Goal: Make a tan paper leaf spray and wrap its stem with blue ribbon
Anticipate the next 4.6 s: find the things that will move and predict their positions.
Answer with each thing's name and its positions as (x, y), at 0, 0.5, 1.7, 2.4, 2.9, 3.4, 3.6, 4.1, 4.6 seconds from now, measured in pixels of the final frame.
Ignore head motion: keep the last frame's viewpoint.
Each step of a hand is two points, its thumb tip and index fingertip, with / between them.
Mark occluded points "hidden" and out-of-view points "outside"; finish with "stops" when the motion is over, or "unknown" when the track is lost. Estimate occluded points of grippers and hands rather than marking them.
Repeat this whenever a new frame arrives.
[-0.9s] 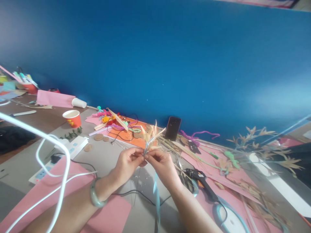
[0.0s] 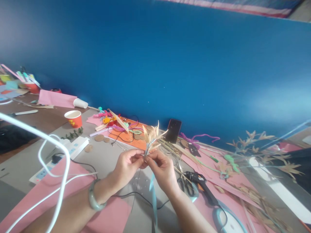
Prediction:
tan paper leaf spray on wire stem: (150, 141) (151, 139) (152, 139) (145, 144) (141, 142) (143, 141) (142, 141) (147, 144) (144, 140)
light blue ribbon: (153, 192) (150, 192) (150, 193) (148, 199) (152, 197) (152, 197) (154, 197) (150, 200) (155, 199)
left hand: (148, 157)/(145, 153) (147, 156)/(144, 151) (147, 159)/(147, 154) (143, 161)/(147, 161) (144, 158)/(139, 161) (144, 155)/(139, 158) (144, 154)/(138, 156) (143, 158)/(145, 162) (145, 155)/(140, 162)
right hand: (146, 156)/(146, 162) (146, 155)/(147, 158) (146, 155)/(148, 160) (141, 164)/(144, 169) (140, 162)/(144, 167) (142, 161)/(144, 165) (143, 160)/(143, 164) (141, 164)/(142, 169) (141, 160)/(143, 167)

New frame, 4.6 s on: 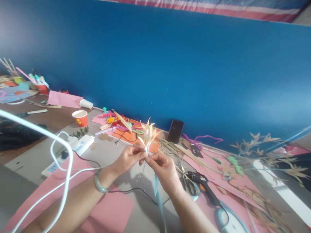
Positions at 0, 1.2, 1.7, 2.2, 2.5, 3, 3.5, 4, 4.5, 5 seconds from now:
tan paper leaf spray on wire stem: (148, 139) (140, 141) (140, 141) (139, 141) (146, 139) (146, 139) (145, 138) (152, 139) (150, 138) (146, 136)
light blue ribbon: (157, 194) (162, 199) (164, 205) (165, 202) (157, 193) (157, 193) (154, 192) (151, 194) (153, 194) (158, 195)
left hand: (148, 153)/(143, 160) (148, 153)/(142, 156) (146, 155)/(141, 156) (146, 156)/(142, 157) (147, 160)/(145, 159) (147, 154)/(142, 157) (147, 153)/(142, 155) (147, 153)/(150, 156) (148, 154)/(146, 157) (148, 152)/(143, 155)
right hand: (145, 157)/(146, 164) (146, 159)/(146, 164) (144, 161)/(146, 166) (146, 162)/(145, 168) (142, 163)/(143, 168) (141, 160)/(146, 164) (143, 158)/(144, 162) (145, 159)/(147, 163) stops

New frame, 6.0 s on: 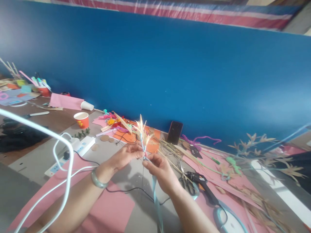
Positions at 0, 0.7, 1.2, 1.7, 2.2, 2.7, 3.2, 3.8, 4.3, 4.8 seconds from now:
tan paper leaf spray on wire stem: (143, 138) (144, 139) (145, 137) (149, 136) (147, 136) (140, 139) (147, 136) (143, 135) (142, 137) (151, 135)
left hand: (145, 153)/(145, 156) (147, 155)/(145, 158) (148, 154)/(142, 157) (149, 154)/(147, 156) (149, 154)/(147, 158) (148, 153)/(142, 157) (149, 155)/(151, 157) (148, 154)/(147, 157) (148, 154)/(142, 156) (148, 155)/(150, 158)

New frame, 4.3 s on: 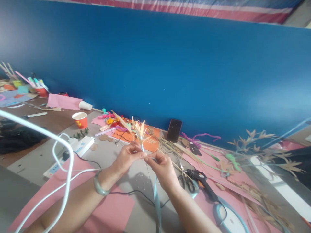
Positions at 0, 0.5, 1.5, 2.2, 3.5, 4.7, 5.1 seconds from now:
tan paper leaf spray on wire stem: (140, 136) (149, 133) (143, 134) (144, 132) (146, 135) stops
light blue ribbon: (156, 194) (155, 193) (155, 193) (162, 194) (161, 196) (170, 199) (173, 190)
left hand: (147, 153)/(141, 155) (147, 154)/(149, 157) (148, 154)/(147, 158) (147, 152)/(147, 158) (148, 154)/(144, 156) stops
right hand: (144, 155)/(147, 160) (146, 155)/(147, 159) (146, 154)/(147, 160) (148, 152)/(146, 162) (144, 157)/(145, 161) (144, 156)/(146, 160) (207, 161)/(205, 164)

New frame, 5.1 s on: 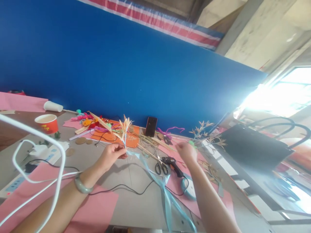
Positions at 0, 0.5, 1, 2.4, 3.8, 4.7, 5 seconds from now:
tan paper leaf spray on wire stem: (124, 132) (126, 132) (126, 132) (128, 135) (132, 138) (134, 139) (133, 140)
light blue ribbon: (151, 173) (146, 171) (141, 170) (138, 173) (138, 169) stops
small tan paper leaf sprig: hidden hidden hidden (132, 141) (135, 144) (137, 146) (136, 147)
left hand: (129, 149)/(125, 151) (129, 149)/(127, 151) (130, 149)/(128, 151) (130, 152)/(128, 154) (132, 156)/(129, 158) stops

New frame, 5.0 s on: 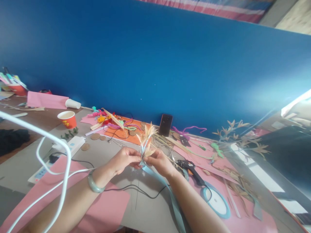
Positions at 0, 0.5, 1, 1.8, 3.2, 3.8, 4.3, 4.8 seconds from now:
tan paper leaf spray on wire stem: (146, 140) (146, 139) (146, 139) (143, 137) (139, 137) (139, 141) (134, 138) (134, 136)
light blue ribbon: (152, 173) (152, 173) (150, 173) (144, 161) (180, 216) (183, 187) (180, 184) (183, 182)
small tan paper leaf sprig: (149, 150) (149, 149) (148, 149) (146, 146) (144, 147) (132, 150) (127, 146) (144, 142)
left hand: (145, 158)/(142, 159) (145, 160)/(142, 159) (144, 159)/(140, 158) (141, 156)/(140, 154) (141, 157)/(138, 157) (141, 156)/(138, 160) (138, 154)/(139, 158) (143, 155)/(143, 153)

